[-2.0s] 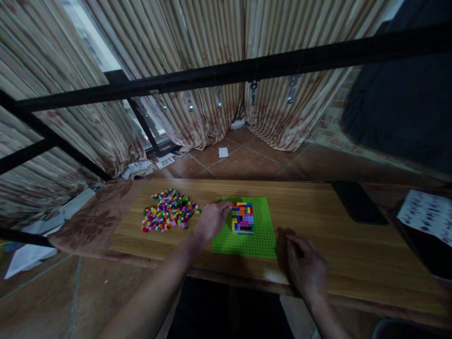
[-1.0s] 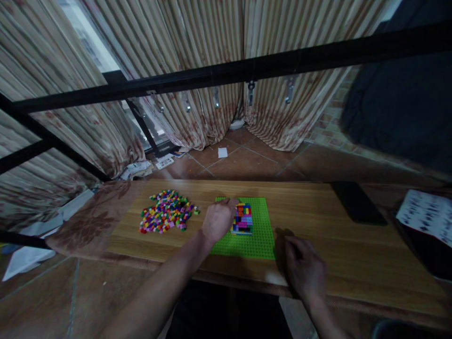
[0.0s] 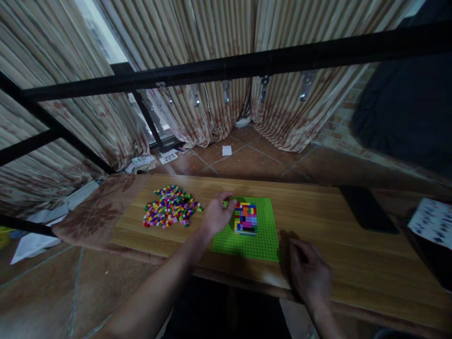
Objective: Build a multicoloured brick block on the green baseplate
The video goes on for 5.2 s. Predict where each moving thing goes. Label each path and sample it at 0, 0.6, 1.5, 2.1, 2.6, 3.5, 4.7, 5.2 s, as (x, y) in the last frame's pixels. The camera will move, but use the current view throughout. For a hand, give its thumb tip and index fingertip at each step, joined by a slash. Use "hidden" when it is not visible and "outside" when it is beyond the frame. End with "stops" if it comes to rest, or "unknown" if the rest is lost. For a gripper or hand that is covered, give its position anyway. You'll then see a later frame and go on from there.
small purple brick: hidden hidden hidden (236, 221) (240, 219) (236, 210) (244, 212) (246, 212)
left hand: (234, 202)/(235, 196) (241, 206)/(244, 201) (238, 201)/(241, 198) (237, 220)/(242, 217) (236, 220)/(245, 219) (232, 215)/(239, 211) (241, 213)/(244, 216) (241, 210)/(243, 213)
right hand: (293, 247)/(290, 242) (292, 247)/(291, 243) (294, 247)/(293, 243) (249, 223)/(249, 216) (243, 224)/(241, 218) (246, 215)/(245, 211) (251, 213)/(249, 209) (252, 210)/(253, 204)

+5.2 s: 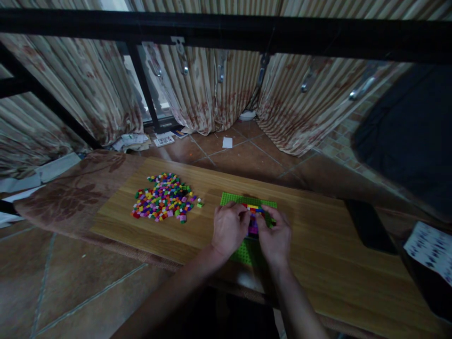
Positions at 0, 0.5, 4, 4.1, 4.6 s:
left hand: (247, 212)/(249, 215) (246, 214)/(249, 217) (162, 198)/(170, 195) (162, 198)/(169, 195) (187, 203)/(190, 202)
right hand: (260, 214)/(261, 207) (258, 212)/(258, 207) (289, 249)/(289, 245) (289, 249)/(289, 245) (288, 247)/(286, 243)

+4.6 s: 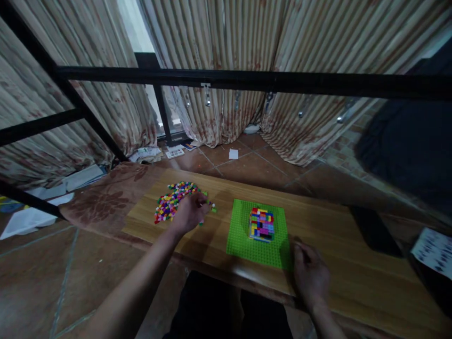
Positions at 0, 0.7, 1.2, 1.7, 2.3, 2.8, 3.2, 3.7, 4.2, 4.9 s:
small yellow-green brick: (198, 203) (251, 214) (258, 215) (258, 216) (259, 216) hidden hidden hidden hidden hidden
left hand: (206, 206)/(208, 205) (254, 219)/(251, 213) (257, 218)/(259, 213) (258, 219)/(257, 216) (256, 214)/(257, 216) (258, 213)/(258, 215) (259, 213)/(259, 216) (240, 209)/(237, 223) (155, 224)/(158, 223) (149, 212)/(151, 211)
right hand: (297, 247)/(295, 245) (298, 247)/(293, 244) (298, 247)/(293, 244) (298, 248)/(293, 245) (298, 247)/(293, 245) (297, 247)/(292, 244) (297, 248)/(291, 245) (296, 248)/(292, 245) (296, 252)/(293, 249) (207, 260)/(206, 250)

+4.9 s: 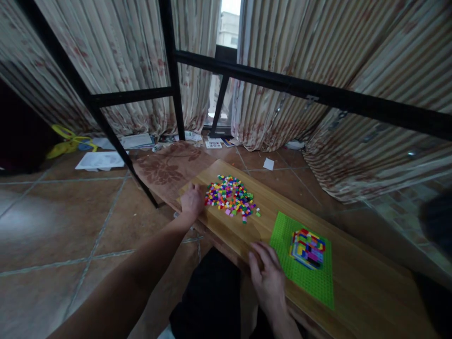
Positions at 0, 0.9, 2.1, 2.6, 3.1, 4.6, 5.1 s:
small orange brick: hidden hidden (289, 247) (316, 232) (311, 232) hidden hidden
right hand: (254, 256)/(250, 247) (231, 203)/(228, 200) (292, 247)/(288, 243) (321, 235)/(313, 231) (313, 230)/(306, 231) (307, 228)/(304, 228) (306, 228)/(303, 230)

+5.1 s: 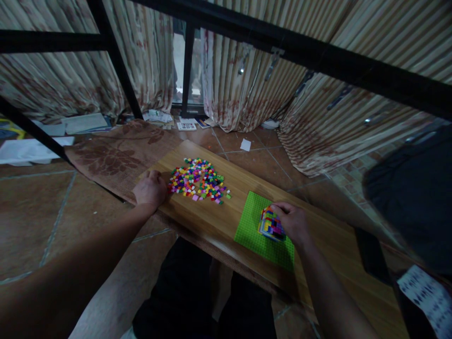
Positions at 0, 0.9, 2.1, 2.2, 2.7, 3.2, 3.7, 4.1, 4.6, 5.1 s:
small yellow brick: hidden hidden hidden hidden hidden (181, 190) (184, 191) (200, 210) (280, 234) (276, 215)
right hand: (272, 206)/(270, 207) (265, 205)/(261, 204) (187, 196)/(185, 192) (192, 196)/(188, 192) (174, 189)/(172, 185) (182, 193)/(182, 188) (186, 191)/(184, 190) (203, 211)/(202, 205) (277, 236)/(276, 228) (278, 212)/(272, 211)

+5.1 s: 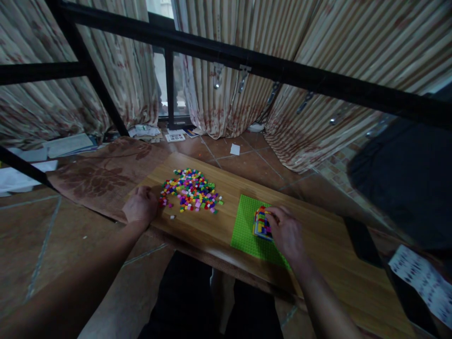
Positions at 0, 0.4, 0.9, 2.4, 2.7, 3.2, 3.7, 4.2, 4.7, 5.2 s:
small green brick: hidden hidden hidden hidden hidden hidden hidden hidden (249, 243) (265, 254)
left hand: (150, 193)/(150, 191) (151, 193)/(150, 191) (151, 193)/(150, 191) (150, 195)/(151, 193) (149, 195)/(151, 193) (149, 196)/(152, 194) (149, 197)/(153, 195) (148, 196)/(151, 194) (149, 193)/(150, 192) (225, 241)/(225, 230)
right hand: (268, 213)/(263, 212) (263, 212)/(259, 213) (264, 212)/(262, 212) (254, 221)/(263, 203) (254, 222)/(265, 203) (202, 202)/(200, 197) (183, 190)/(183, 190) (183, 191)/(182, 190) (247, 246)/(246, 246) (268, 259)/(263, 255)

